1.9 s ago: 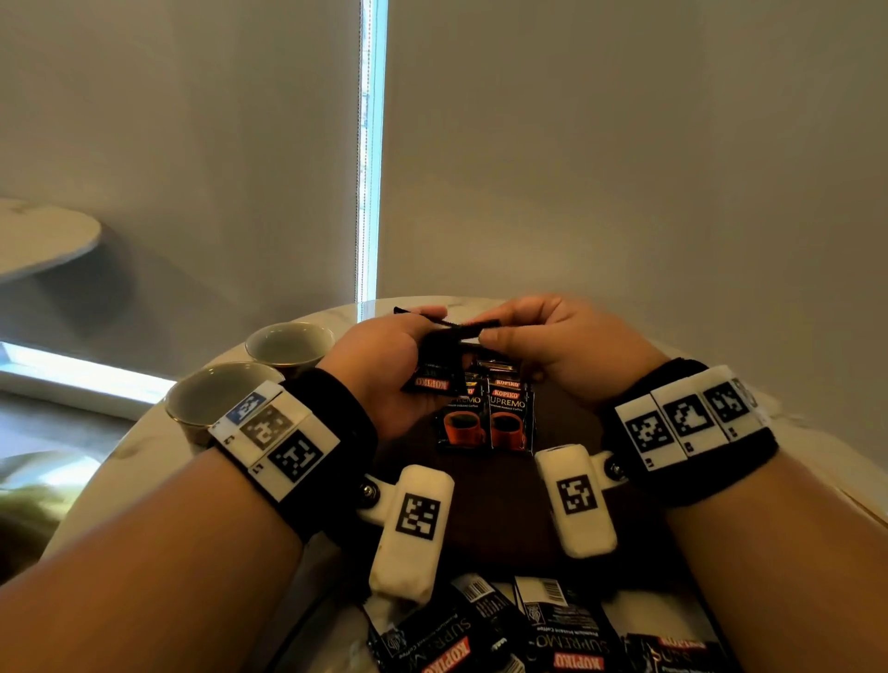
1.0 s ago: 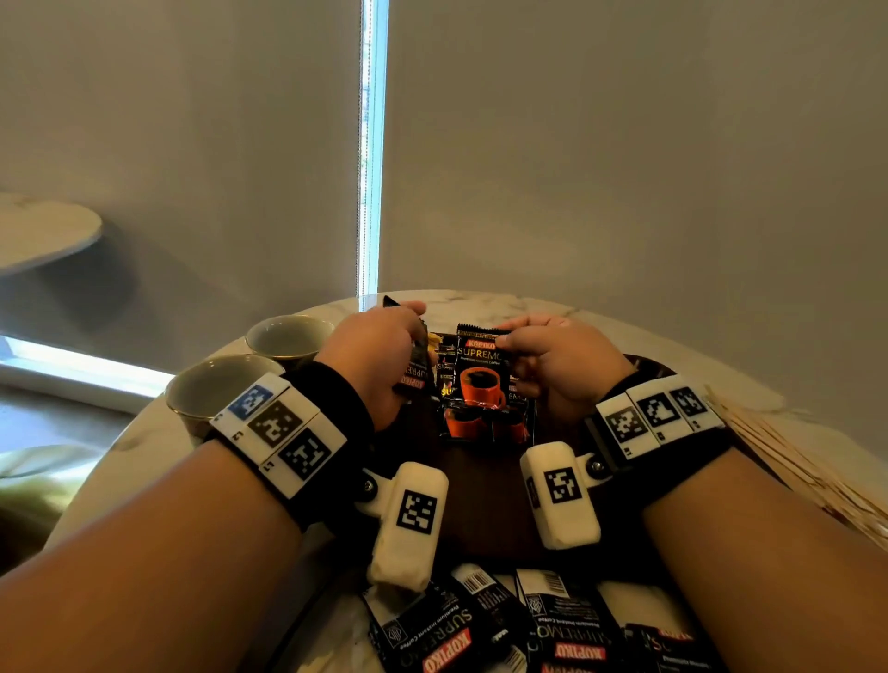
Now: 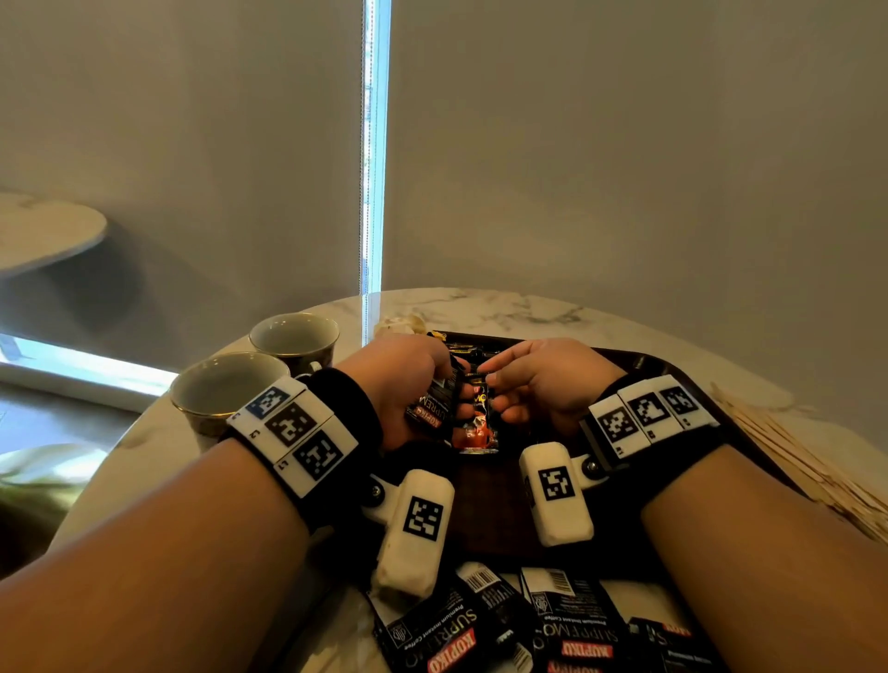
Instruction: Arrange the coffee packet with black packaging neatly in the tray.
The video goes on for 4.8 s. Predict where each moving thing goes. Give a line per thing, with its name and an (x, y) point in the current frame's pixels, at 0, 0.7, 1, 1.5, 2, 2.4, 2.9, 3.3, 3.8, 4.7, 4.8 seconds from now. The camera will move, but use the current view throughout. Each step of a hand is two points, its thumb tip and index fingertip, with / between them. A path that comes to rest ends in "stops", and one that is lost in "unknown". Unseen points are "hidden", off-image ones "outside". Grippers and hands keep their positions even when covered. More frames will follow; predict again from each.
black Kopiko coffee packet: (434, 400) (436, 399) (432, 378) (437, 339) (447, 331) (495, 333) (517, 345) (529, 406) (525, 419) stops
black Kopiko coffee packet: hidden hidden hidden hidden hidden (436, 349) (431, 353) (426, 388) stops
left hand: (442, 379)/(469, 374) (444, 378)/(466, 376) (436, 343)/(465, 355) (421, 322)/(438, 312) (433, 317)/(444, 303) (484, 290)/(484, 316) (444, 319)/(466, 320) (452, 344)/(463, 352) (454, 353)/(473, 359) stops
right hand: (492, 385)/(482, 376) (498, 347)/(499, 353) (506, 332)/(502, 339) (487, 385)/(457, 347) (479, 333)/(477, 330) (508, 290)/(512, 289) (532, 305)/(528, 313) (524, 365)/(522, 376) (518, 376)/(523, 383) (529, 372)/(536, 376) (535, 371)/(543, 372)

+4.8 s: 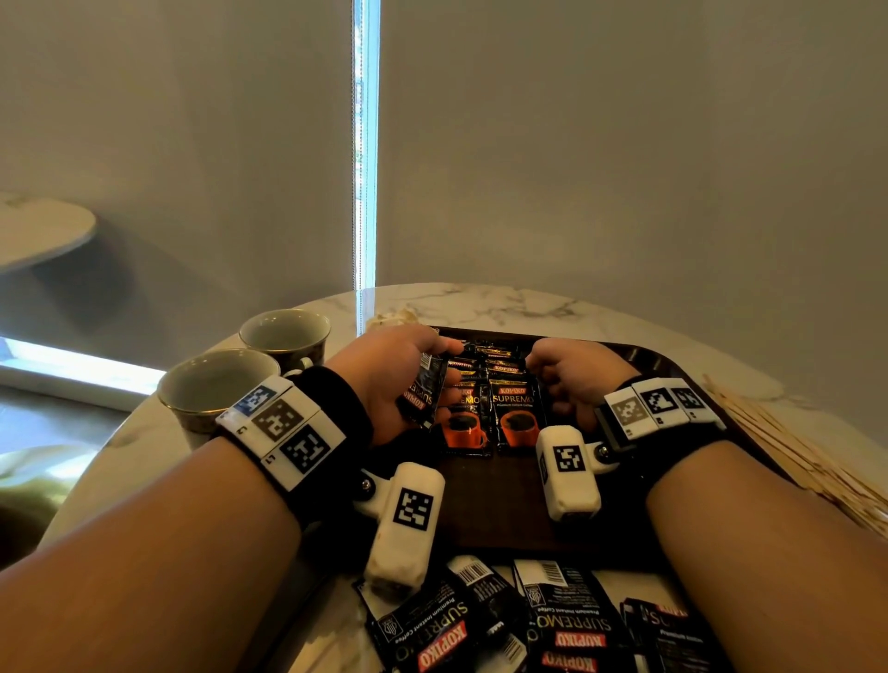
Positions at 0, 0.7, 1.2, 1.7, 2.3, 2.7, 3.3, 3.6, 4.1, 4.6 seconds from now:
black Kopiko coffee packet: (422, 387) (428, 333) (444, 344) (471, 341) (475, 360) (469, 364) (467, 419) (469, 423) (472, 423) (466, 436)
left hand: (442, 347)/(463, 352) (416, 303)/(451, 294) (440, 325)/(453, 297) (456, 296)/(468, 309) (462, 321)/(463, 316) (461, 320)/(464, 318) (436, 325)/(430, 333) (455, 345)/(462, 358) (464, 359)/(476, 385) (463, 361)/(473, 386)
right hand: (528, 364)/(537, 365) (473, 338)/(473, 323) (454, 383)/(439, 334) (480, 317)/(490, 328) (484, 324)/(488, 318) (480, 333)/(485, 334) (492, 383)/(488, 372) (491, 391)/(486, 380) (489, 374)/(487, 377) (517, 315)/(519, 328)

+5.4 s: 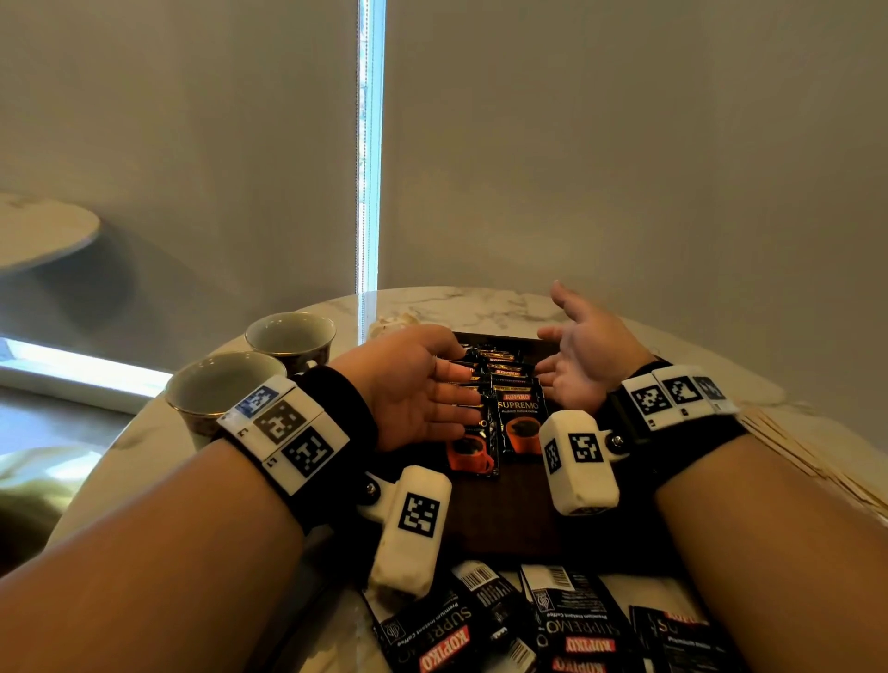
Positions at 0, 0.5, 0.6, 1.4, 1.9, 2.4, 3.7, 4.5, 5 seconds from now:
stack of black coffee packets: (680, 638) (680, 638) (680, 638) (680, 638) (680, 638) (697, 666) (577, 355) (498, 358) (500, 353)
left hand: (465, 358)/(475, 383) (465, 362)/(479, 386) (464, 361)/(480, 387) (443, 321)/(462, 334) (447, 303)/(470, 316) (510, 281)/(530, 294) (584, 345)/(629, 365) (509, 344)/(519, 301) (510, 345)/(520, 299)
right hand: (547, 287)/(533, 334) (603, 281)/(541, 326) (607, 281)/(539, 325) (686, 170)/(586, 212) (573, 369)/(571, 378) outside/(645, 575) (597, 336)/(625, 391) outside outside

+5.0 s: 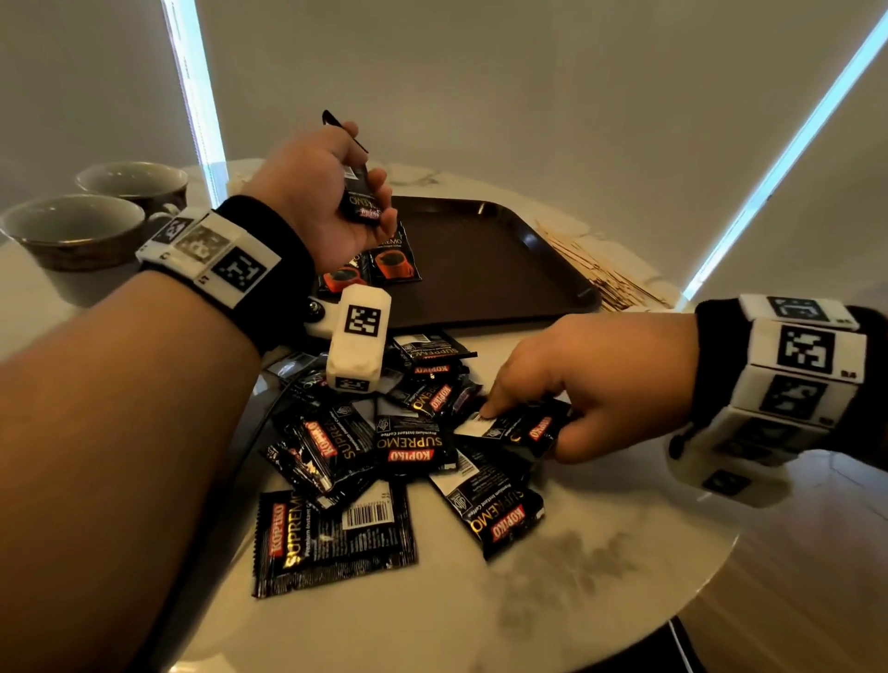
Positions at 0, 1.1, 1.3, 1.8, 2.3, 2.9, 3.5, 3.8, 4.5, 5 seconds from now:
stack of black coffee packets: (357, 187) (359, 188) (363, 189) (361, 188) (363, 205) (363, 204) (401, 196) (392, 169) (411, 193) (374, 164)
bunch of black coffee packets: (516, 427) (473, 470) (470, 459) (482, 434) (538, 357) (561, 283) (462, 143) (412, 159) hidden hidden
black Kopiko coffee packet: hidden hidden hidden hidden hidden (471, 335) (523, 408) stops
black Kopiko coffee packet: (488, 502) hidden hidden (471, 463) (453, 448) stops
left hand: (360, 169)/(365, 130) (366, 167)/(375, 137) (373, 167)/(381, 136) (370, 168)/(378, 137) (372, 173)/(377, 169) (373, 169)/(382, 160) (421, 83)/(435, 152) (388, 85)/(451, 132) (412, 99)/(453, 164) (379, 100)/(384, 96)
right hand: (537, 448)/(469, 413) (477, 499)/(473, 453) (488, 480)/(481, 447) (517, 436)/(455, 418) (552, 358)/(496, 357) (560, 287)/(511, 284) (474, 143)/(430, 122) (405, 184)/(365, 102) (397, 250)/(417, 177) (446, 267)/(482, 245)

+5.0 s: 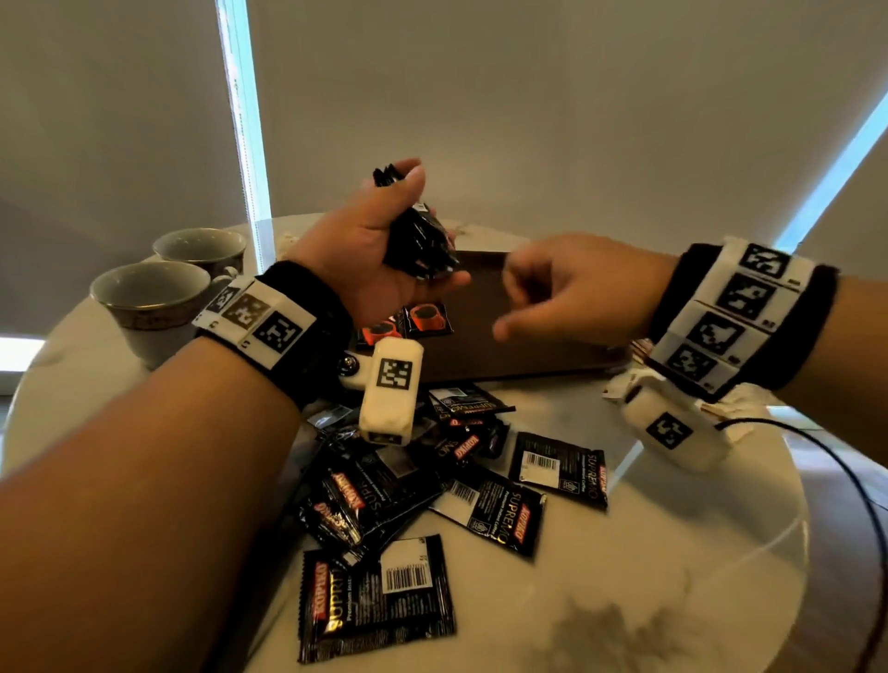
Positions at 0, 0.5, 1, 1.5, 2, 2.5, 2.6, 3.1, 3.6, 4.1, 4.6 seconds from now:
stack of black coffee packets: (416, 233) (405, 242) (437, 261) (403, 232) (392, 230) (389, 233) (390, 236) (442, 241) (433, 241) (444, 242) (452, 238)
black Kopiko coffee packet: (559, 469) (553, 451) (511, 243) (424, 226) hidden hidden hidden hidden hidden hidden hidden
pair of black coffee packets: (466, 420) (466, 420) (466, 420) (466, 420) (465, 423) (487, 358) (495, 338) (475, 219) hidden hidden hidden
left hand: (424, 181)/(428, 175) (421, 211)/(414, 189) (466, 214)/(456, 215) (409, 191)/(420, 204) (390, 182)/(400, 194) (395, 184)/(402, 195) (397, 184)/(404, 199) (444, 174)/(491, 210) (447, 180)/(487, 205) (458, 189)/(501, 230) (448, 195)/(504, 223)
right hand: (484, 329)/(517, 308) (563, 494)/(551, 437) (491, 255)/(501, 262) (466, 275)/(452, 249) (459, 469)/(422, 403) (502, 361)/(477, 356) (519, 334)/(485, 322) (484, 235)/(475, 181) (439, 270)/(469, 239) (430, 293)/(473, 229) (430, 297)/(475, 217)

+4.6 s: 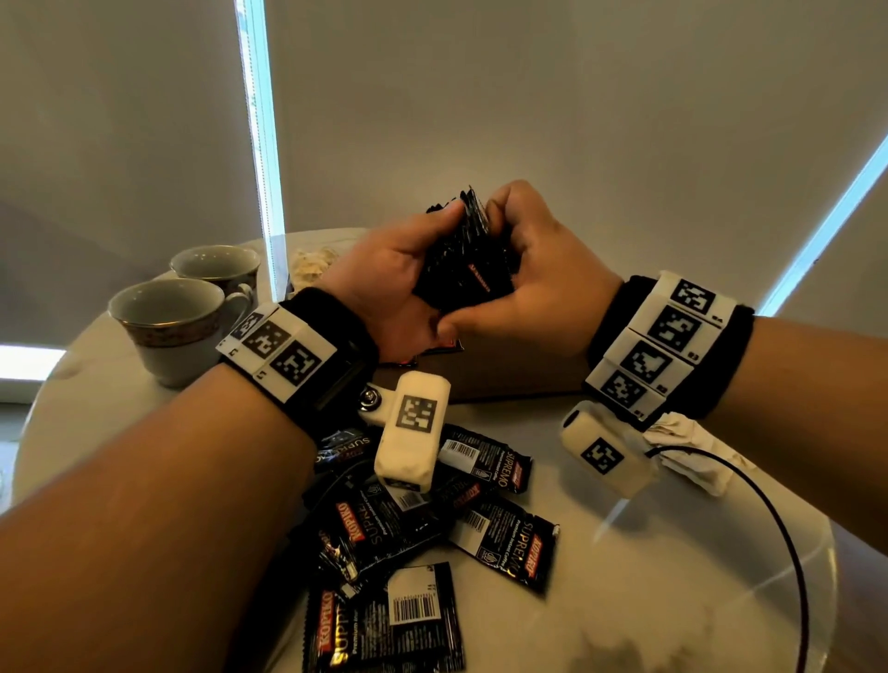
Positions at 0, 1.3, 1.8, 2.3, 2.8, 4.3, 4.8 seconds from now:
stack of black coffee packets: (465, 258) (402, 239) (409, 245) (409, 243) (407, 244) (429, 255) (456, 289)
black Kopiko coffee packet: (505, 540) (490, 467) (481, 447) (499, 434) (520, 479) (461, 209) hidden
black Kopiko coffee packet: (484, 459) (458, 445) (453, 442) (471, 434) (499, 480) hidden hidden
black Kopiko coffee packet: (462, 494) (462, 494) (492, 493) (522, 491) (515, 494) hidden hidden
left hand: (461, 216)/(516, 243) (401, 214)/(428, 198) (407, 219)/(432, 202) (408, 220)/(433, 203) (410, 226)/(438, 233) (436, 212)/(472, 227) (472, 251)/(505, 268)
right hand: (442, 318)/(487, 237) (503, 506)/(458, 442) (441, 496)/(475, 441) (497, 472)/(489, 428) (533, 520)/(515, 466) (422, 236)/(455, 169) (435, 349)/(442, 213)

